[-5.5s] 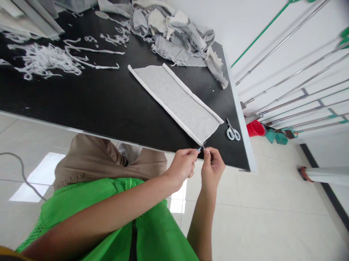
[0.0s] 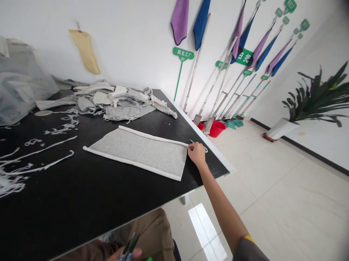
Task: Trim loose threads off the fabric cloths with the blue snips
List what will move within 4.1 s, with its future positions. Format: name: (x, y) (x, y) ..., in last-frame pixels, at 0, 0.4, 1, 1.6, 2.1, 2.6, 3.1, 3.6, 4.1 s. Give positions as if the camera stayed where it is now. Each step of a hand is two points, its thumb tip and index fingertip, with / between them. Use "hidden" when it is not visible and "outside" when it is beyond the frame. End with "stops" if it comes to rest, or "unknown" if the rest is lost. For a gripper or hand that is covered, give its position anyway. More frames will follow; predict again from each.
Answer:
grey cloth with white hems: (142, 152) (142, 152) (146, 152) (150, 151) (149, 151) stops
right hand: (190, 147)/(188, 148) (192, 147)/(189, 148) (195, 147)/(192, 148) (197, 148)/(194, 148) (198, 148)/(195, 149) stops

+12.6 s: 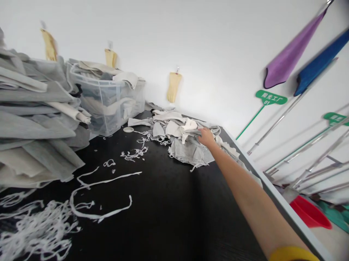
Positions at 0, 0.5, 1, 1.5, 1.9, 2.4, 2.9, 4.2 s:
light grey cloth panel: (194, 133) (214, 126) (311, 209) hidden hidden hidden hidden outside
right hand: (200, 135)/(199, 130) (227, 113)/(222, 110) outside/(343, 136) unknown

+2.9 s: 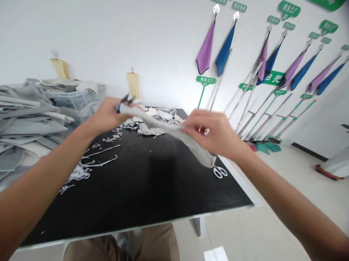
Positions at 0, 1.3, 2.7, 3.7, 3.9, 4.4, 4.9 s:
blue thread snips: (123, 102) (155, 209) (148, 218) (150, 212) (150, 206) (128, 198) (122, 201)
light grey cloth panel: (172, 130) (169, 175) (169, 176) (165, 175) (162, 170) (158, 166) (154, 167)
left hand: (139, 113)/(137, 115) (150, 208)/(164, 201) (147, 217)/(161, 205) (149, 210)/(160, 197) (149, 205)/(157, 193) (135, 193)/(144, 188) (129, 195)/(138, 192)
right hand: (184, 129)/(182, 131) (210, 208)/(205, 202) (214, 214)/(210, 211) (179, 207)/(179, 194) (158, 206)/(163, 188) (157, 193)/(153, 186) (161, 185)/(158, 181)

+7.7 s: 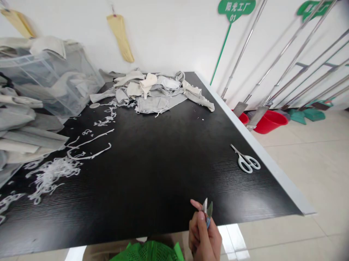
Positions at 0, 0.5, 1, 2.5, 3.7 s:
blue thread snips: (208, 214) (206, 213) (208, 214) (153, 244) (115, 200)
right hand: (200, 210)/(192, 200) (202, 213)/(191, 201) (202, 216)/(191, 204) (141, 260)/(147, 218) (141, 246)/(141, 218)

